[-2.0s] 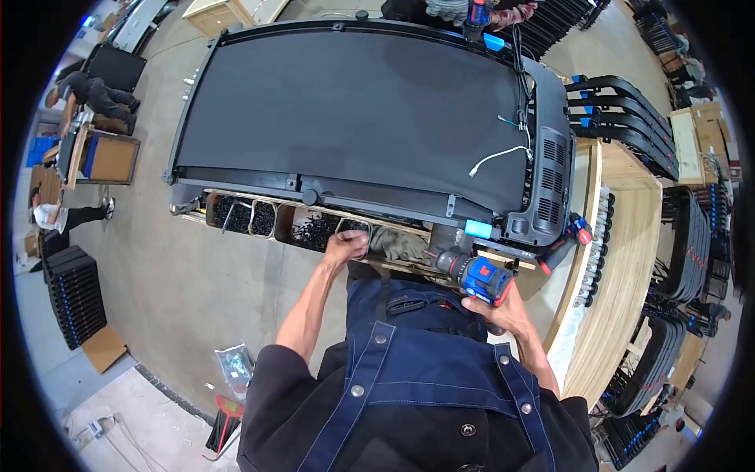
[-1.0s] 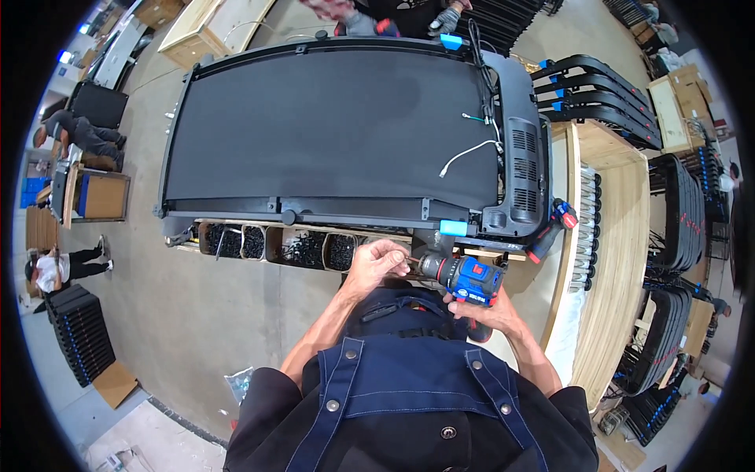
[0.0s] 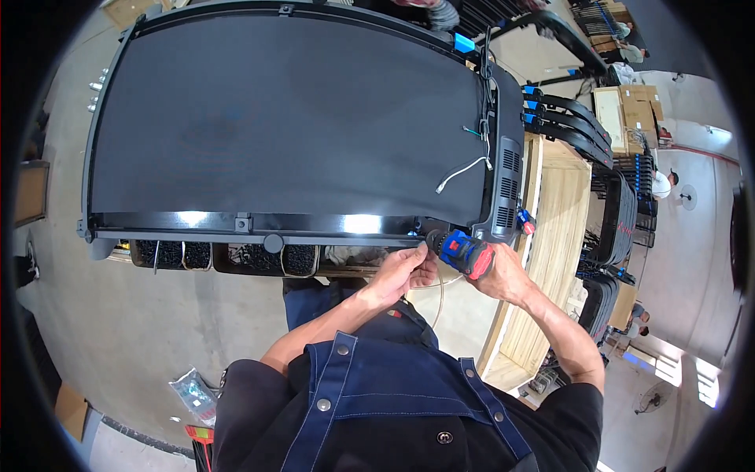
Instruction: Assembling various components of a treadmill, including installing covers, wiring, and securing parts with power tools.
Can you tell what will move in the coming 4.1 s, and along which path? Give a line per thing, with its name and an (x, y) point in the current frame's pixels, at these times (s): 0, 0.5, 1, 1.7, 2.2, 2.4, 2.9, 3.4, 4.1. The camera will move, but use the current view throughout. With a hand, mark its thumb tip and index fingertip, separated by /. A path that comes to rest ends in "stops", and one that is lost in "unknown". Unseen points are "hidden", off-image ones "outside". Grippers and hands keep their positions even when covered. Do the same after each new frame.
blue and red cordless drill: (462, 251) (456, 241) (404, 283) hidden hidden hidden hidden hidden hidden
assembled treadmill base with motor cover: (304, 127) (304, 127) (304, 127) (256, 117) (225, 166) (174, 206) (110, 298) (56, 256) (42, 205)
left hand: (423, 246)/(434, 259) (366, 264)/(362, 253) (231, 234)/(230, 224) (222, 231)/(219, 227) (162, 446)/(100, 438) unknown
right hand: (473, 272)/(473, 259) (472, 268)/(475, 251) (400, 324)/(404, 305) (318, 250)/(323, 241) (309, 106)/(276, 92) (261, 127)/(217, 118) (143, 265)/(122, 275) (79, 262)/(69, 272) unknown

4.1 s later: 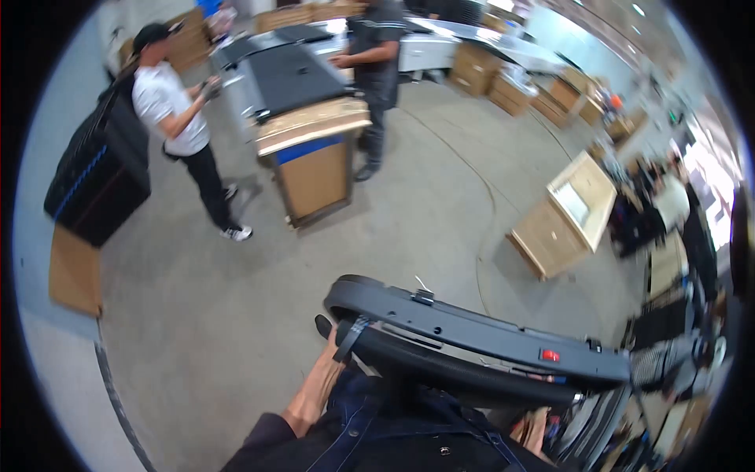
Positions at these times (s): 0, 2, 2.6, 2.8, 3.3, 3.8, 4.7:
assembled treadmill base with motor cover: (466, 352) (354, 214) stops
left hand: (348, 311)/(360, 306) (345, 295)/(338, 303) (426, 394)/(419, 393) (454, 436)/(447, 435) (495, 461)/(487, 461) outside outside
right hand: (544, 356)/(525, 356) (379, 380)/(375, 383) outside outside outside (547, 456)/(549, 454) outside

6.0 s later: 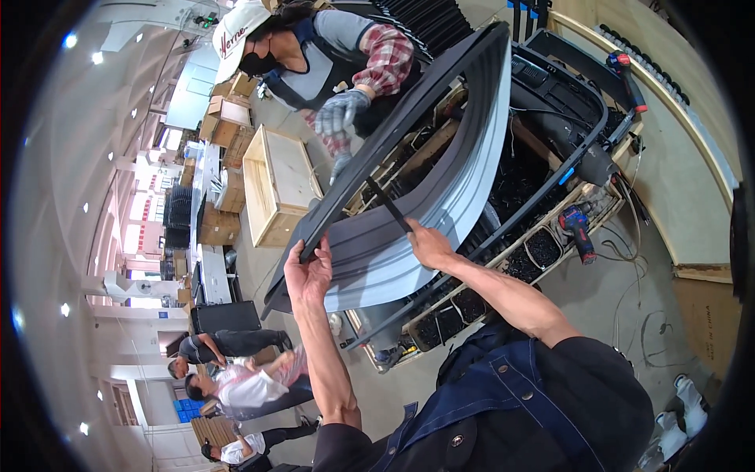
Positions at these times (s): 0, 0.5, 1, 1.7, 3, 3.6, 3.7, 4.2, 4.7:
black metal crossbar: (393, 209) (412, 225) (434, 247) (444, 260) hidden hidden hidden hidden hidden
running board with black belt: (389, 177) (417, 180) (428, 187) (430, 189) (431, 205) (430, 197) (430, 196) (438, 197) (433, 211)
left hand: (299, 241)/(316, 229) (320, 251)/(330, 244) (347, 261)/(354, 260) (373, 274)/(378, 273) (389, 323)/(404, 321) (384, 309)/(391, 302) (383, 310)/(392, 303) (376, 323)/(392, 317) (634, 93)/(650, 126)
right hand: (411, 235)/(409, 218) (419, 237)/(418, 222) (422, 239)/(423, 234) (451, 231)/(456, 220) (582, 166)/(582, 142) (584, 158)/(596, 145) (582, 160)/(592, 146) (589, 150)/(588, 142) (646, 127)/(642, 130)

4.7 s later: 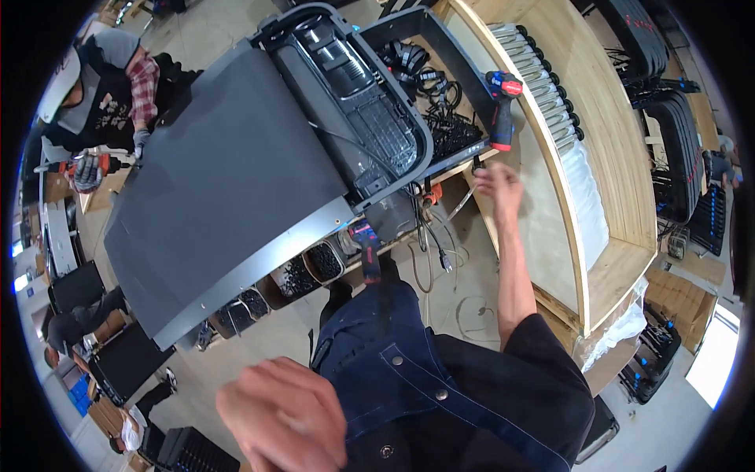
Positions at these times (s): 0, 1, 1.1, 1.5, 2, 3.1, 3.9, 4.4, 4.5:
black pneumatic screwdriver with hose: (479, 169) (495, 177) (502, 189) (556, 276) (366, 360) (202, 340) (224, 313) (162, 328) (155, 325)
long bolt: hidden hidden hidden hidden hidden (233, 343) (232, 321) (220, 294) hidden
left hand: (272, 467)/(316, 448) (299, 338)/(302, 336) (283, 338)/(286, 337) (240, 316)/(240, 316) (245, 314)/(239, 311) (230, 348)/(233, 337) (228, 326)/(229, 318) (212, 300)/(228, 294) (199, 316)/(222, 306)
right hand: (496, 171)/(491, 169) (497, 171)/(500, 168) (518, 179)/(518, 177) (580, 273)/(564, 237) (369, 359)/(372, 313) (188, 324)/(182, 296) (211, 297)/(214, 265) (172, 322)/(156, 310) (170, 323)/(154, 311)

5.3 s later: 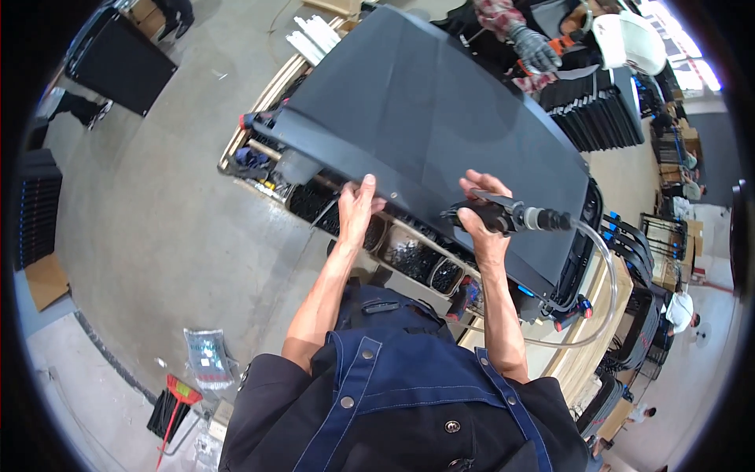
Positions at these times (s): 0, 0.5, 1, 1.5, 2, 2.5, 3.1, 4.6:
flat silver wrench: (324, 210) (330, 245) (337, 282) (347, 317) (398, 321) (445, 287) (433, 266) (406, 242)
small black nut: hidden hidden hidden hidden (411, 268) (447, 280) (429, 263) hidden
left hand: (365, 174)/(370, 184) (335, 208)/(327, 195) (337, 263)/(342, 257) (347, 271)/(354, 285) (398, 277)/(394, 274) (438, 282)/(435, 274) (417, 271)/(426, 259) (438, 216)/(436, 213)
right hand: (457, 210)/(485, 177) (371, 249)/(375, 244) (370, 243)/(374, 242) (369, 241)/(369, 243) (422, 270)/(410, 265) (459, 280)/(447, 272) (441, 263)/(431, 258) (467, 221)/(492, 186)

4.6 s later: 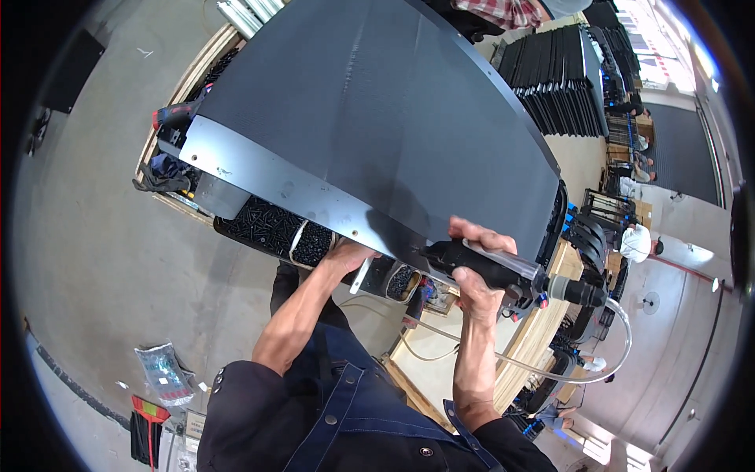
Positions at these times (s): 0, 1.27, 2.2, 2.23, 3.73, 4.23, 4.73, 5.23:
black pneumatic screwdriver with hose: (490, 265) (489, 272) (508, 396) (509, 397) hidden hidden hidden hidden
flat silver wrench: (361, 275) hidden hidden hidden (262, 237) stops
orange corded screwdriver: hidden hidden hidden hidden (454, 302) (451, 318) (437, 388) (447, 411)
left hand: (393, 234)/(391, 229) (369, 237)/(371, 240) (352, 213)/(361, 213) (355, 217)/(364, 217) (355, 314)/(348, 316) (347, 304)/(339, 305) (346, 265)/(341, 249) (347, 260)/(346, 256)
right hand: (451, 284)/(483, 236) (463, 266)/(490, 236) (510, 383)/(505, 387) (513, 385)/(508, 388) (448, 320)/(454, 315) (449, 310)/(447, 302) (447, 391)/(441, 386) (467, 412)/(459, 402)

